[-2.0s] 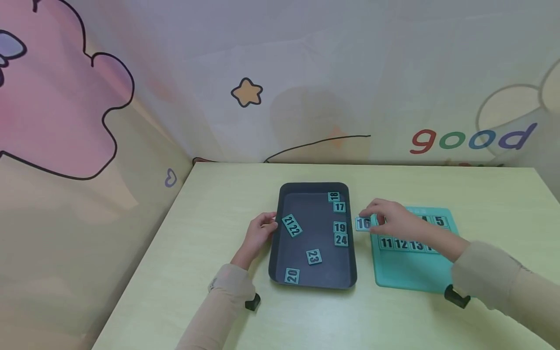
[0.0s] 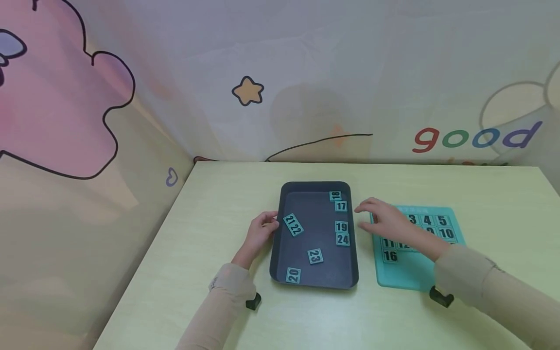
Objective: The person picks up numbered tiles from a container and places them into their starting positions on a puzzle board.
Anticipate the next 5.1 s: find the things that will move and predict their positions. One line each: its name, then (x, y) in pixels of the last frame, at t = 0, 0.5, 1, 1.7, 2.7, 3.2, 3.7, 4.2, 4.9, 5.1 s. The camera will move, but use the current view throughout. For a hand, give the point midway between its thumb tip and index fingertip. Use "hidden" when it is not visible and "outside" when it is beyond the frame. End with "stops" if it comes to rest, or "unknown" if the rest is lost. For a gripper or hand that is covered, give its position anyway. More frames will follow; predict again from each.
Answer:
teal number tile 17: (341, 206) (341, 206) (341, 207) (339, 208) (382, 224) (406, 244) (409, 257) stops
right hand: (354, 215) (337, 204) (338, 204) (338, 204) (376, 220) (399, 239) (402, 251) (399, 252) (369, 222) (357, 212)

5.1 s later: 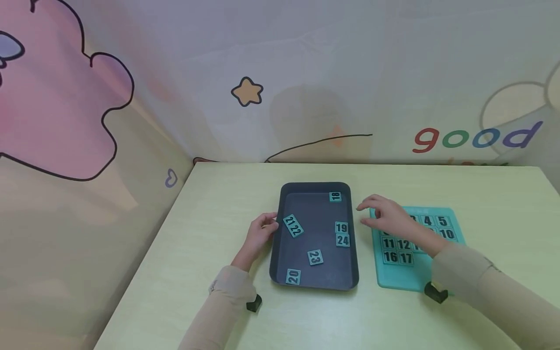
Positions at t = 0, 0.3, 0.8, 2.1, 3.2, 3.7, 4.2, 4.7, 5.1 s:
teal number tile 18: (335, 196) (335, 196) (335, 197) (334, 215) (333, 210) (341, 202) (369, 212) (405, 232) (421, 249)
right hand: (356, 213) (343, 205) (335, 198) (333, 212) (332, 208) (341, 199) (367, 210) (399, 230) (413, 246)

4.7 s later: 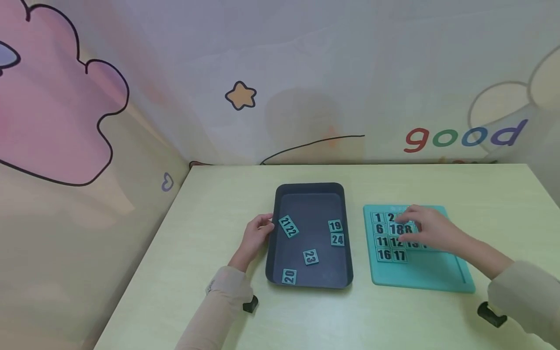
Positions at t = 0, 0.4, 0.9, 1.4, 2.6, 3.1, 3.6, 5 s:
teal number tile 18: (396, 229) (413, 246) (417, 256) (415, 256) hidden hidden hidden (416, 252)
teal number tile 19: (334, 226) (334, 226) (334, 226) (334, 226) (334, 226) (335, 226) (333, 225) (384, 223)
right hand: (391, 228) (405, 243) (409, 253) (406, 251) (338, 217) (333, 220) (333, 219) (380, 221)

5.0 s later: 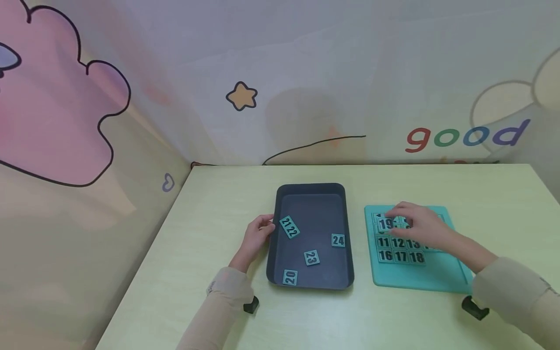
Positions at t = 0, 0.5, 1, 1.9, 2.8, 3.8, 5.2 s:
teal number tile 19: (385, 224) (428, 227) (435, 249) (432, 251) hidden (433, 251) (433, 251)
teal number tile 20: (290, 277) (290, 277) (290, 277) (290, 277) (290, 277) (290, 277) (302, 263)
right hand: (382, 222) (422, 225) (429, 245) (417, 239) (350, 229) (300, 257) (305, 258)

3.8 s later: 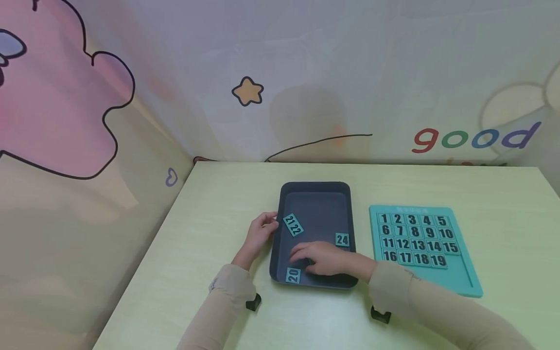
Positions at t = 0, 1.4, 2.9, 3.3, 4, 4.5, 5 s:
teal number tile 20: (293, 275) (301, 266) (417, 247) (446, 250) (456, 261) stops
right hand: (300, 260) (304, 261) (410, 242) (437, 245) (446, 257) (440, 253) (411, 226)

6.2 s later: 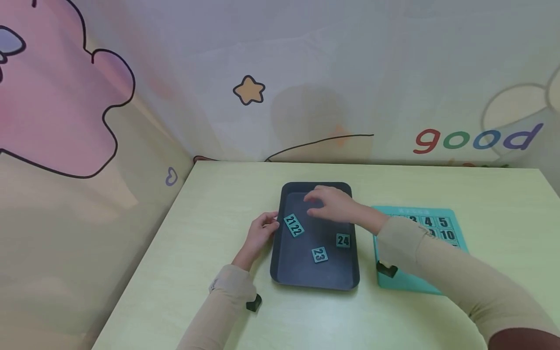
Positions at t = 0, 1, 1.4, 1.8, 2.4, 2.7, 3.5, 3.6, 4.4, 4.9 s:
teal number tile 21: (291, 221) (289, 218) (291, 219) (289, 221) (302, 224) (322, 230) (375, 243) (380, 247) (395, 269) (394, 272)
right hand: (308, 205) (291, 216) (293, 218) (292, 217) (303, 221) (322, 226) (371, 239) (375, 244) (388, 263) (388, 266)

